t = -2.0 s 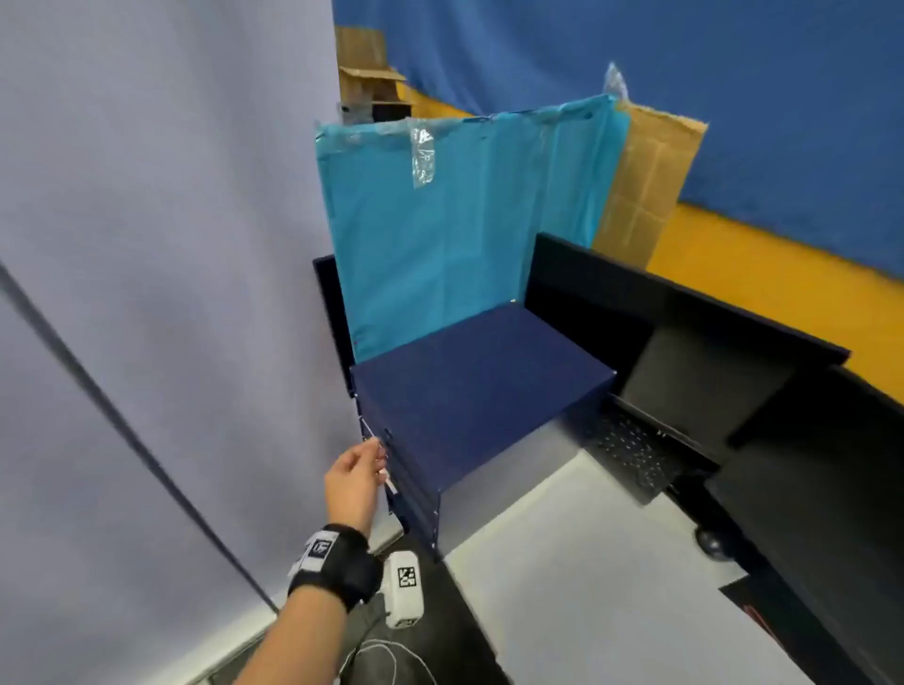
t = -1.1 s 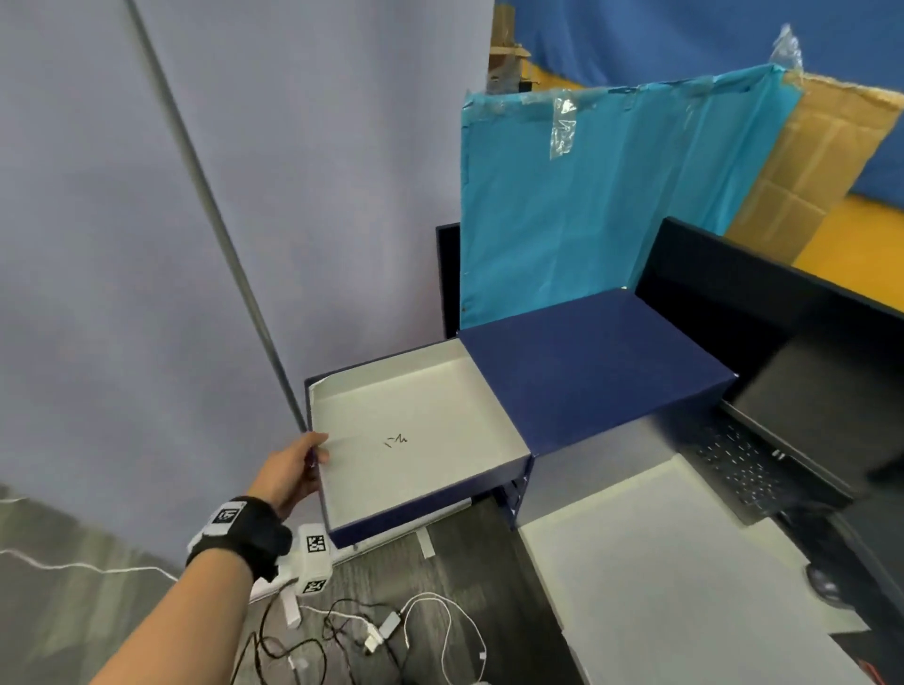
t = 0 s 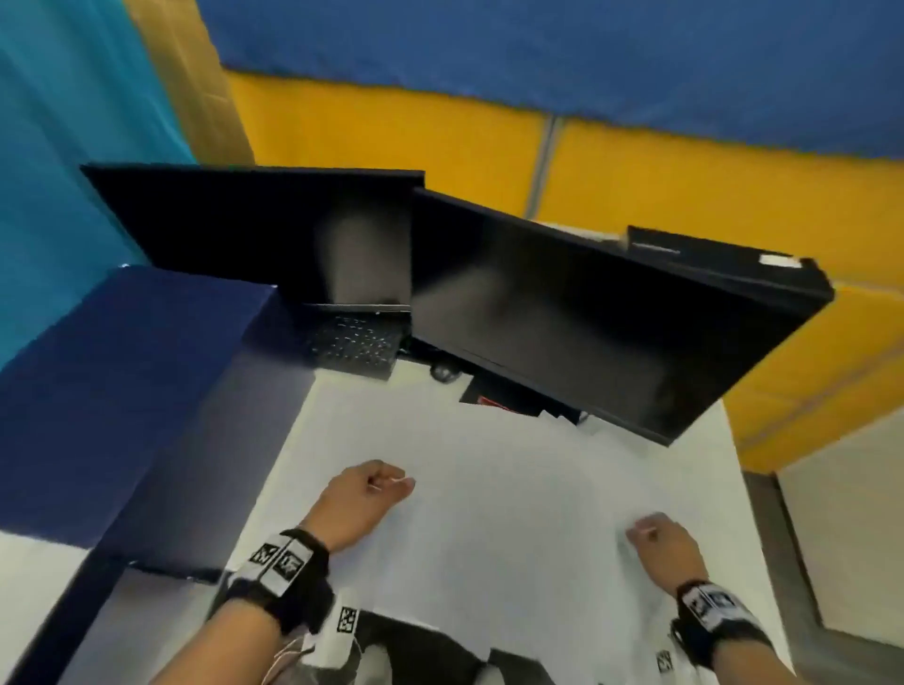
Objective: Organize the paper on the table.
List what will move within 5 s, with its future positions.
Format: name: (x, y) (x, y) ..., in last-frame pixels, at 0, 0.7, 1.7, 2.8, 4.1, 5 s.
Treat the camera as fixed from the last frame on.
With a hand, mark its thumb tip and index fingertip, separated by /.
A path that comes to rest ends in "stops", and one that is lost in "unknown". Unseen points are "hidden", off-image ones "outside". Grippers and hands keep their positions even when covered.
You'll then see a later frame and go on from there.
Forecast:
stack of white paper sheets: (494, 523) (518, 531) (480, 521) (451, 506) (452, 503) (428, 503)

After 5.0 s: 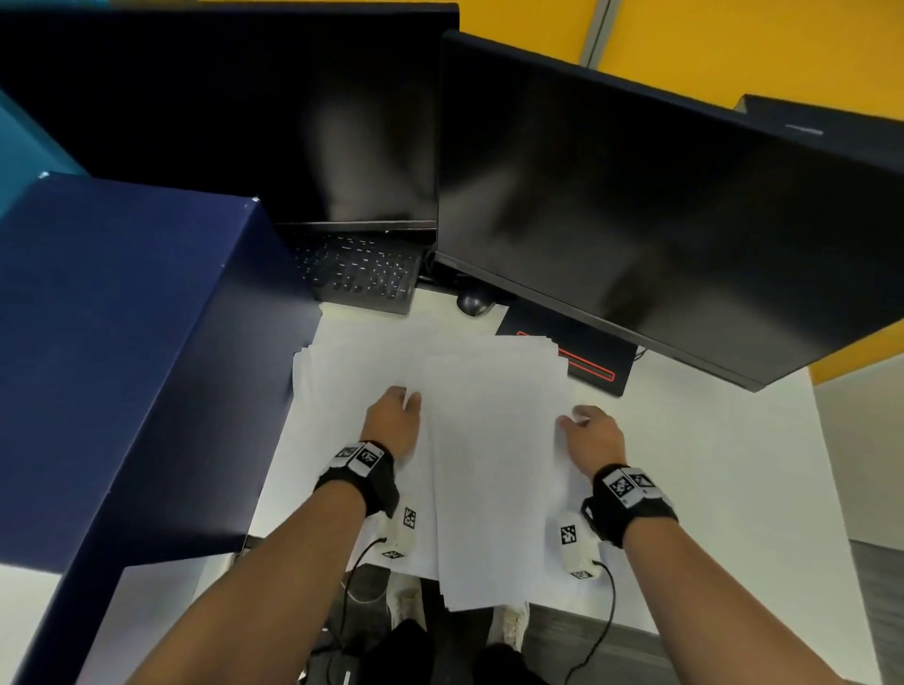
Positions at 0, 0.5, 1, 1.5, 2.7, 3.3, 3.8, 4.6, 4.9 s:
stack of white paper sheets: (466, 459) (468, 466) (467, 454) (457, 456) (468, 470) (468, 484) stops
left hand: (420, 395)/(404, 396) (402, 459)/(394, 484) (425, 395)/(412, 387) (375, 400)/(348, 400) (393, 388)/(368, 390) (386, 435)/(370, 431) (392, 393)/(379, 406) (384, 462)/(392, 471) (384, 397)/(386, 426)
right hand: (564, 421)/(577, 413) (559, 487)/(568, 511) (551, 402)/(559, 416) (543, 408)/(557, 425) (533, 403)/(541, 395) (551, 457)/(562, 458) (520, 420)/(535, 411) (538, 475)/(542, 489) (559, 421)/(552, 441)

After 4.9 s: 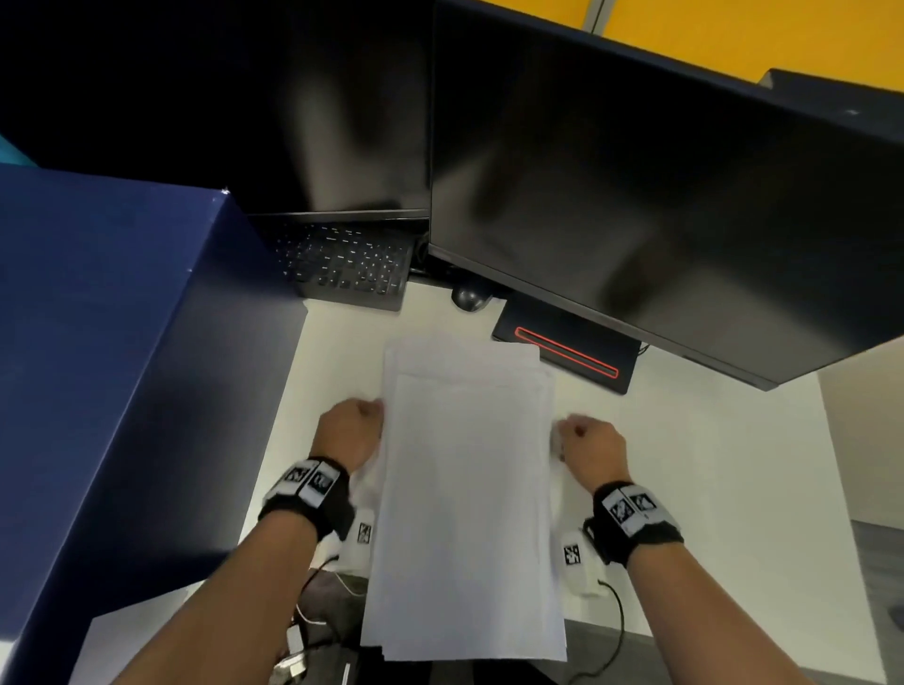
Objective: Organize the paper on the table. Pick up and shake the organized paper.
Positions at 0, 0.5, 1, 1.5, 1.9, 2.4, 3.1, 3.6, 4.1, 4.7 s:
stack of white paper sheets: (466, 491) (464, 486) (462, 494) (463, 461) (533, 350) (603, 323) (592, 348) (563, 367) (552, 384) (556, 427)
left hand: (377, 403)/(380, 433) (394, 394)/(385, 399) (429, 450)/(388, 433) (416, 469)/(415, 436) (436, 375)/(438, 340) (481, 361)/(495, 352) (500, 376)/(502, 346) (497, 371)/(489, 336) (486, 369)/(482, 336) (490, 317)/(462, 329)
right hand: (563, 424)/(555, 444) (558, 421)/(554, 432) (507, 459)/(550, 454) (509, 456)/(524, 423) (593, 388)/(600, 363) (654, 389)/(675, 361) (629, 388)/(656, 362) (617, 385)/(633, 377) (606, 396)/(626, 376) (628, 330)/(661, 334)

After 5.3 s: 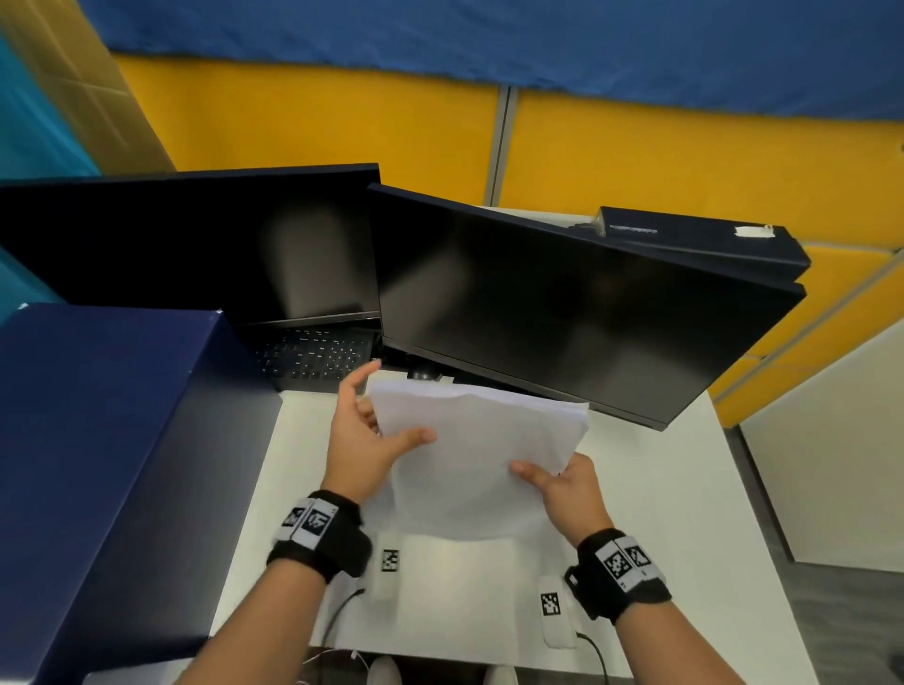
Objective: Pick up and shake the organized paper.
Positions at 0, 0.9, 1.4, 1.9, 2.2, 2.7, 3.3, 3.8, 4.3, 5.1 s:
stack of white paper sheets: (475, 455) (482, 399) (484, 437) (484, 436) (490, 431) (480, 431) (477, 433) (447, 414) (470, 429) (475, 445)
left hand: (431, 432)/(392, 382) (430, 449)/(428, 429) (436, 453)/(423, 435) (437, 442)/(433, 437) (426, 431)/(427, 431) (456, 438)/(417, 400) (424, 346)/(414, 359) (393, 379)/(376, 380) (385, 435)/(378, 424) (388, 460)/(384, 451)
right hand: (515, 463)/(518, 448) (530, 434)/(535, 430) (513, 458)/(529, 431) (522, 446)/(529, 431) (533, 443)/(536, 432) (514, 437)/(525, 416) (515, 427)/(525, 407) (528, 430)/(552, 429) (549, 447)/(549, 440) (549, 470)/(553, 460)

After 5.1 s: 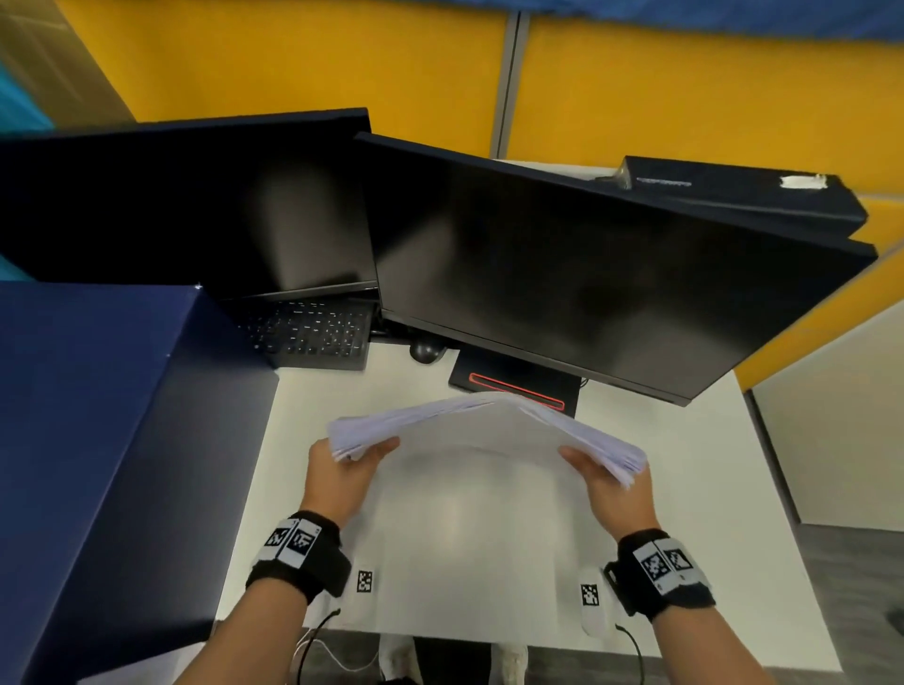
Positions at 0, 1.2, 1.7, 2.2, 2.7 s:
stack of white paper sheets: (484, 427) (479, 433) (479, 444) (481, 444) (477, 410)
left hand: (391, 444)/(387, 434) (383, 435)/(379, 431) (390, 446)/(386, 439) (392, 430)/(372, 411) (485, 357)/(469, 347)
right hand: (564, 452)/(568, 441) (568, 448)/(569, 436) (563, 454)/(564, 444) (593, 418)/(582, 447) (527, 431)/(528, 425)

